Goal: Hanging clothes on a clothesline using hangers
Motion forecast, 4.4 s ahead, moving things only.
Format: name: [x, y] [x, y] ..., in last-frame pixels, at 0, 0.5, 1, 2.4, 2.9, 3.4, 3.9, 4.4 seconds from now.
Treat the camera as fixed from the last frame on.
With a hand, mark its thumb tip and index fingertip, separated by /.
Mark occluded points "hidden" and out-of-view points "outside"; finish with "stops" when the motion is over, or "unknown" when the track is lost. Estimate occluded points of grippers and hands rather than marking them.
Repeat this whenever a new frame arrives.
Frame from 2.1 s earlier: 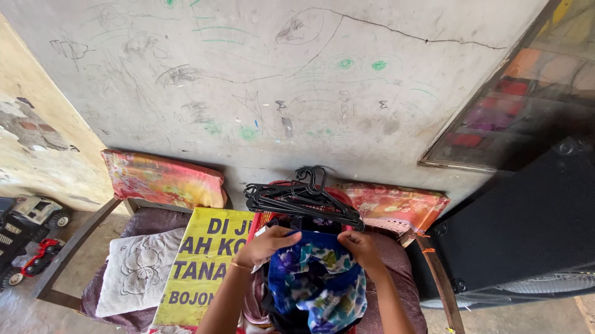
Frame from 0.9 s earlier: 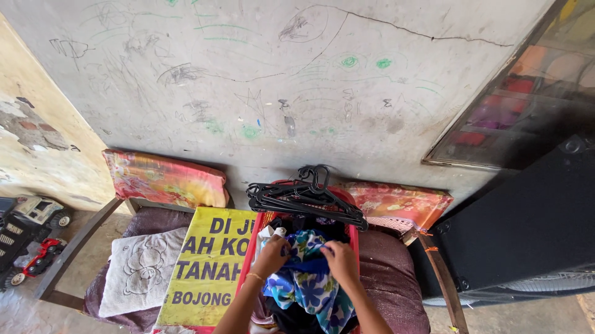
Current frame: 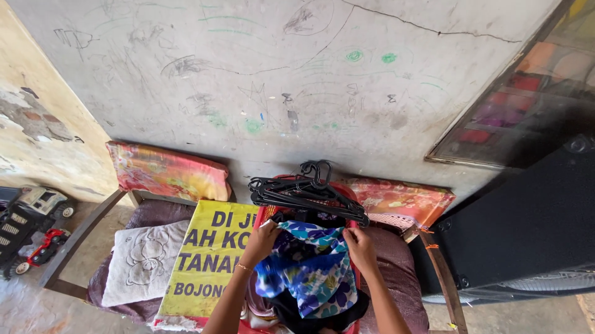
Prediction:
blue floral shorts: [307, 269] [306, 269] [315, 264] [299, 264] [297, 264] [302, 241] [305, 250] [307, 252]
left hand: [280, 228]/[278, 231] [289, 220]/[298, 222] [298, 250]/[296, 227] [256, 231]/[246, 223] [272, 264]/[275, 266] [239, 230]/[252, 224] [258, 242]/[250, 242] [297, 256]/[289, 244]
right hand: [343, 230]/[341, 235] [302, 253]/[300, 242] [328, 233]/[328, 237] [366, 246]/[371, 246] [298, 262]/[302, 255] [360, 234]/[358, 238] [311, 251]/[307, 247] [316, 233]/[316, 237]

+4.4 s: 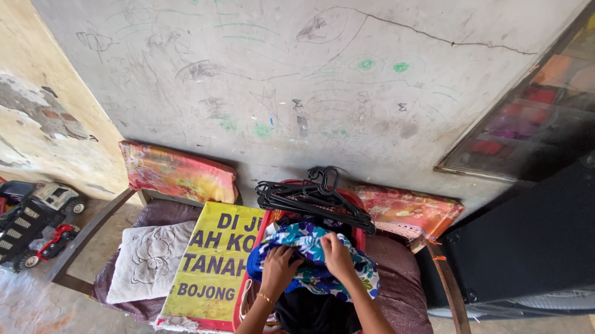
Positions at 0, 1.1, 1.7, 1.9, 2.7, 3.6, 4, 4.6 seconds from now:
blue floral shorts: [311, 257] [314, 261] [315, 262] [317, 261] [311, 259] [303, 281] [305, 257] [301, 283]
left hand: [301, 260]/[294, 247] [271, 231]/[270, 231] [298, 246]/[298, 243] [272, 229]/[275, 225] [271, 257]/[267, 247] [280, 246]/[261, 252] [256, 225]/[259, 219] [269, 261]/[263, 249]
right hand: [322, 238]/[321, 242] [325, 238]/[321, 242] [311, 264]/[321, 231] [341, 249]/[339, 237] [354, 240]/[355, 236] [330, 256]/[335, 240] [366, 240]/[360, 223] [323, 245]/[322, 244]

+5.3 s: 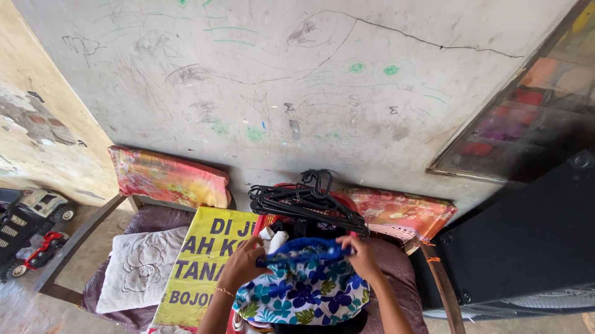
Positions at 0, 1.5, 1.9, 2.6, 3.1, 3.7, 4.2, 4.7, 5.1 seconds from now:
black plastic hanger: hidden hidden hidden hidden [308, 197] [310, 195] [338, 191] [313, 196] [324, 184]
left hand: [274, 272]/[264, 261] [255, 241]/[252, 237] [256, 246]/[262, 241] [267, 239]/[271, 234] [274, 229]/[268, 236] [267, 242]/[268, 233] [270, 243]/[276, 232] [270, 245]/[283, 226] [274, 248]/[288, 233]
right hand: [341, 253]/[342, 249] [354, 267]/[345, 246] [353, 266]/[359, 264] [348, 248]/[353, 243] [338, 215]/[341, 211] [339, 200]/[343, 198] [358, 200]/[354, 201] [327, 206]/[321, 209] [330, 199]/[327, 198]

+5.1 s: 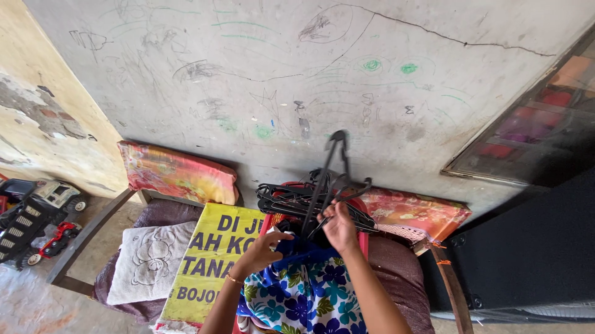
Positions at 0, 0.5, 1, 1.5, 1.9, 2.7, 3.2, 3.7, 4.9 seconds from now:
blue floral shorts: [302, 291] [302, 284] [306, 286] [309, 286] [306, 280] [272, 272] outside outside outside
black plastic hanger: [332, 188] [309, 229] [313, 234] [317, 228] [318, 213] [299, 213] outside outside outside
left hand: [280, 255]/[294, 239] [253, 241]/[254, 232] [262, 234]/[270, 229] [276, 242]/[273, 241] [267, 242]/[245, 222] [166, 300]/[132, 292] outside outside outside
right hand: [338, 204]/[335, 203] [342, 226]/[340, 231] [334, 239]/[336, 233] [339, 232]/[340, 221] [357, 235]/[361, 229] [348, 245]/[350, 239] outside outside outside

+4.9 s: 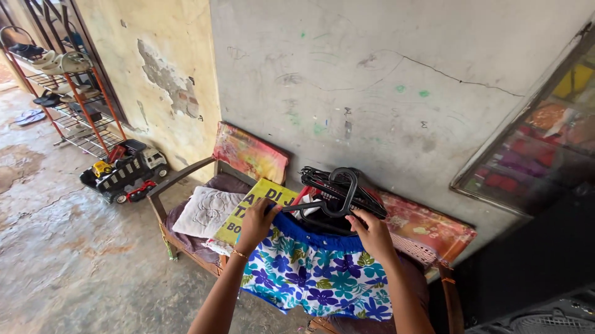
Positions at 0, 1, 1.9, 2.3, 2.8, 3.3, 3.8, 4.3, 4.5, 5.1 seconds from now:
blue floral shorts: [314, 271] [313, 261] [292, 265] [281, 265] [285, 275] [285, 266] [280, 273] [241, 287] [244, 288] [263, 275]
black plastic hanger: [325, 209] [331, 206] [293, 215] [278, 215] [282, 220] [279, 218] [270, 225] [247, 244] [245, 242] [267, 234]
left hand: [281, 207]/[273, 210] [276, 208]/[272, 203] [276, 217]/[266, 222] [259, 217]/[253, 220] [265, 226]/[256, 212] [273, 243]/[269, 246] [238, 245]/[217, 245] [230, 245]/[226, 245] [225, 247]/[223, 241] [193, 246]/[194, 240]
right hand: [348, 218]/[348, 214] [365, 235]/[369, 230] [347, 250]/[349, 248] [363, 288]/[374, 286] [303, 228]/[301, 230] [299, 226]/[294, 227] [291, 231]/[286, 230] [261, 244]/[260, 237] [272, 244]/[269, 243] [295, 239]/[300, 245]

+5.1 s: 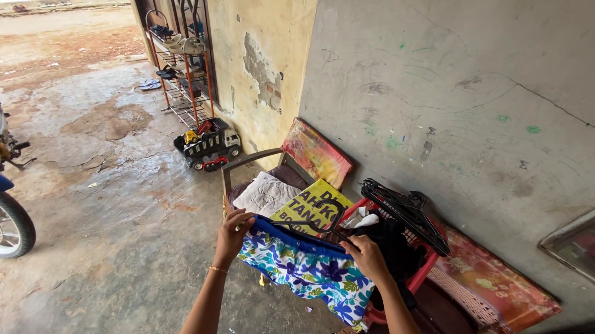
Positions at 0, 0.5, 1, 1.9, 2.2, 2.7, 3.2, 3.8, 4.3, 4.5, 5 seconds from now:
blue floral shorts: [305, 267] [309, 273] [265, 299] outside hidden hidden hidden hidden hidden hidden hidden
black plastic hanger: [318, 231] [312, 229] [254, 252] hidden hidden hidden hidden hidden hidden hidden hidden
left hand: [252, 221]/[253, 215] [266, 230]/[264, 228] [221, 271]/[211, 281] unknown
right hand: [344, 244]/[347, 251] [339, 242]/[336, 241] [283, 250]/[283, 248] outside unknown

